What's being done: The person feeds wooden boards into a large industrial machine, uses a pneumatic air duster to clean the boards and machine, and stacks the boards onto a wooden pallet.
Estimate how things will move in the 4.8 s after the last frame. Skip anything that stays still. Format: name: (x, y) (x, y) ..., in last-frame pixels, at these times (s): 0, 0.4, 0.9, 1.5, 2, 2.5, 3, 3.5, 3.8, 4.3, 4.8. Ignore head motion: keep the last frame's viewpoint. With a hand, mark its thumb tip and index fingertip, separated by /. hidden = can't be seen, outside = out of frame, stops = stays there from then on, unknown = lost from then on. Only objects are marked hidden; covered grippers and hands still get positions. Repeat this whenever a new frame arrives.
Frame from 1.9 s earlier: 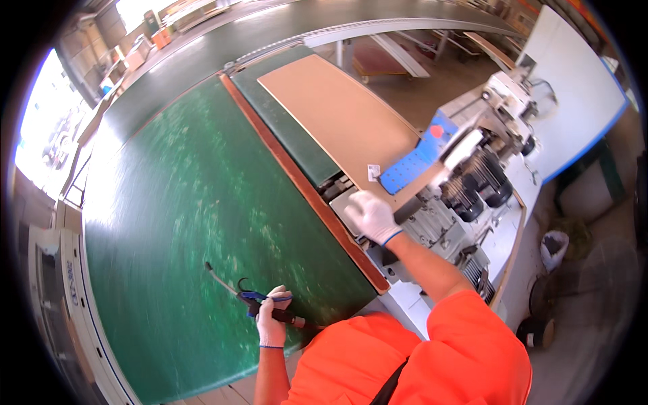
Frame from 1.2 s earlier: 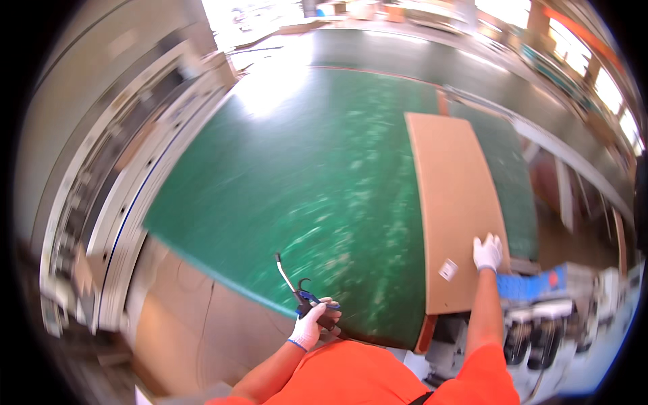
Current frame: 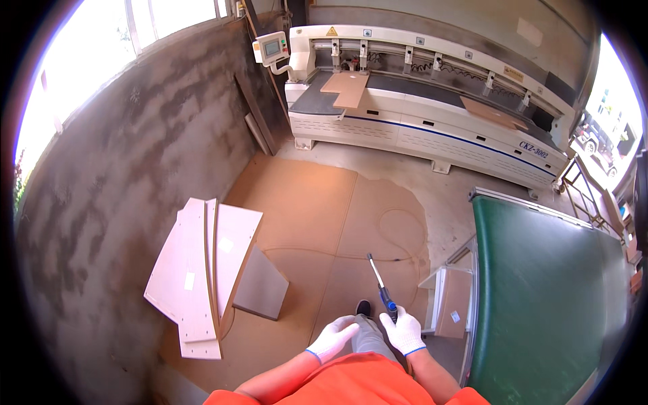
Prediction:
blue and black air duster gun: (388, 302) (413, 209) (402, 159) (409, 121) (369, 108) (395, 107) (466, 118) (465, 120) (419, 115) (362, 119) (311, 132)
notched L-shaped wooden board: (347, 88) (347, 88) (347, 88) (345, 83) (345, 97) (380, 96) (458, 102) (483, 105) stops
left hand: (358, 326)/(353, 317) (349, 236)/(350, 239) (327, 176)/(323, 179) (343, 122)/(344, 129) (325, 158)/(329, 163) (313, 123)/(305, 133) (411, 102)/(407, 109) (421, 115)/(420, 120) (365, 128)/(367, 133) (316, 184)/(318, 187) (260, 188)/(261, 193)
right hand: (383, 315)/(393, 309) (407, 217)/(415, 224) (400, 163)/(408, 169) (407, 124)/(409, 128) (369, 109)/(366, 113) (392, 106)/(389, 108) (464, 116)/(461, 117) (463, 119)/(459, 121) (419, 117)/(418, 121) (367, 119)/(372, 120) (317, 132)/(324, 134)

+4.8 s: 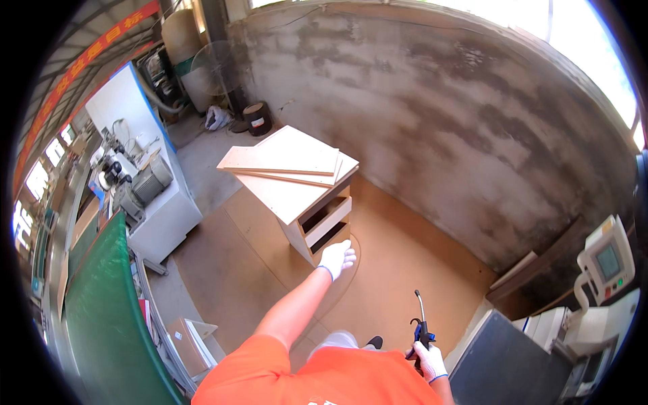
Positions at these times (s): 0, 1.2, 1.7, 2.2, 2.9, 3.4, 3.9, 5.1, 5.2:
blue and black air duster gun: (423, 335) (342, 199) (400, 255) outside outside outside outside outside outside
short narrow wooden board: (281, 158) (291, 146) (335, 207) (475, 382) outside outside outside hidden hidden
left hand: (349, 240)/(351, 244) (309, 187)/(287, 177) (348, 237)/(351, 237) (463, 368)/(467, 366) outside/(521, 403) outside unknown
right hand: (418, 344)/(411, 354) (342, 200)/(335, 206) (396, 261)/(390, 269) outside outside outside outside outside outside

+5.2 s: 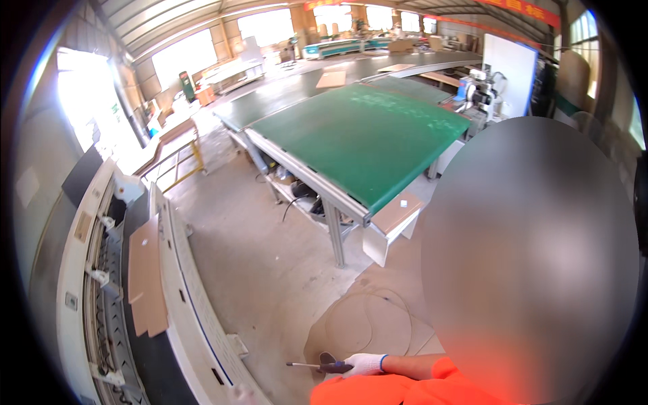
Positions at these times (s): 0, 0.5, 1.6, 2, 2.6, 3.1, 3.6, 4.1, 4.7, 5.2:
blue and black air duster gun: (334, 368) (291, 343) (286, 329) (323, 311) (394, 261) (405, 244) (418, 223) (289, 277) (263, 382) outside
left hand: (244, 385)/(242, 383) (370, 332)/(365, 339) (345, 293)/(343, 296) (315, 316)/(315, 312) (311, 290)/(304, 287) (332, 322)/(338, 315) (361, 309)/(368, 299) (326, 316)/(329, 312) outside outside
right hand: (343, 378)/(342, 375) (320, 351)/(323, 349) (321, 325)/(325, 325) (329, 321)/(334, 320) (390, 280)/(379, 278) (389, 274)/(375, 246) (422, 267)/(410, 259) (294, 291)/(299, 292) (274, 386)/(281, 380) outside

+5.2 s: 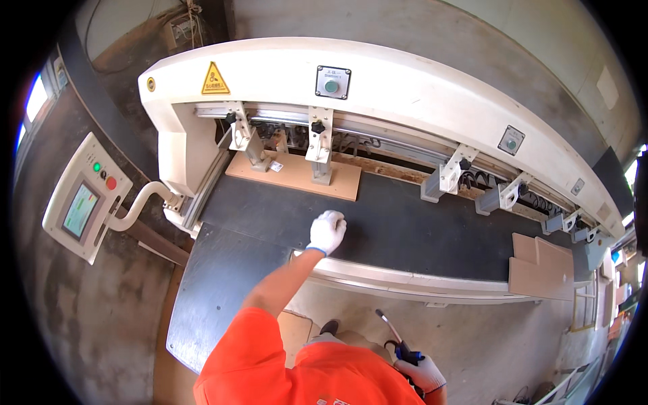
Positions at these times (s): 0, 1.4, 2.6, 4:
blue and black air duster gun: (406, 354) (439, 346) (391, 288) (404, 347)
short narrow wooden board: (294, 175) (331, 219) (291, 187) (291, 174)
left hand: (342, 222)/(341, 217) (358, 267)/(345, 257) (291, 208)/(280, 186) (316, 246)/(305, 228)
right hand: (399, 362)/(400, 368) (431, 353)/(430, 358) (380, 295)/(381, 298) (397, 350)/(397, 360)

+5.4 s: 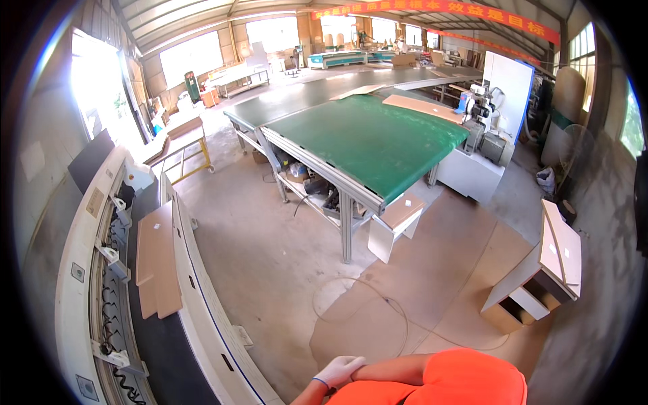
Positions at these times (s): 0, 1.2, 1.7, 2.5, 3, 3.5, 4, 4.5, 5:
blue and black air duster gun: hidden (406, 145) (401, 126) (388, 123) (387, 119) (388, 130) (407, 136) (416, 148) (417, 144)
wide grooved wooden board: (423, 107) (423, 107) (423, 107) (403, 83) (399, 85) (391, 76) stops
left hand: (363, 360)/(364, 366) (404, 141)/(406, 142) (402, 122)/(395, 127) (387, 121)/(387, 123) (388, 118)/(387, 120) (385, 128)/(385, 128) (405, 135)/(407, 135) (412, 145)/(412, 145) (414, 141)/(413, 141)
right hand: (342, 387)/(341, 385) (452, 150)/(452, 152) (419, 115)/(423, 109) (407, 114)/(408, 117) (402, 114)/(405, 120) (397, 118)/(398, 121) (439, 137)/(438, 139) (443, 140)/(441, 142) (446, 135)/(443, 136)

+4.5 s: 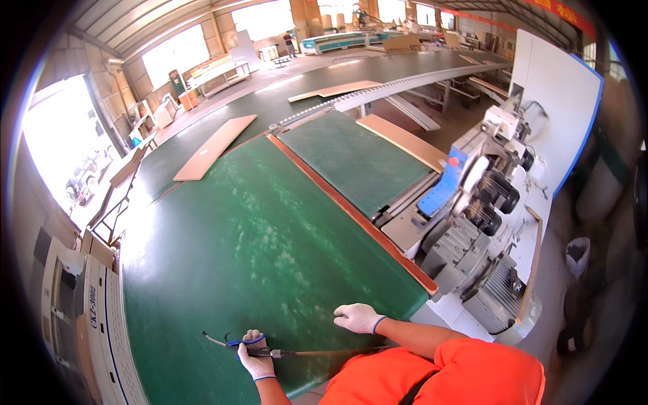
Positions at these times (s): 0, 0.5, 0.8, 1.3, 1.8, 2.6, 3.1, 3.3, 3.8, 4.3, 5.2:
blue and black air duster gun: (248, 346) (256, 336) (267, 338) (279, 363) (279, 401) outside hidden hidden hidden hidden hidden
long narrow wooden board: (407, 143) (407, 143) (407, 143) (355, 198) (270, 249) (270, 249) hidden hidden hidden hidden hidden
left hand: (239, 344)/(246, 335) (246, 332)/(253, 324) (261, 335)/(268, 327) (273, 363)/(276, 355) (274, 399)/(274, 391) outside outside outside unknown
right hand: (336, 320)/(337, 314) (354, 300)/(351, 295) (367, 253)/(368, 249) (359, 232)/(378, 203) (279, 326)/(277, 295) outside unknown

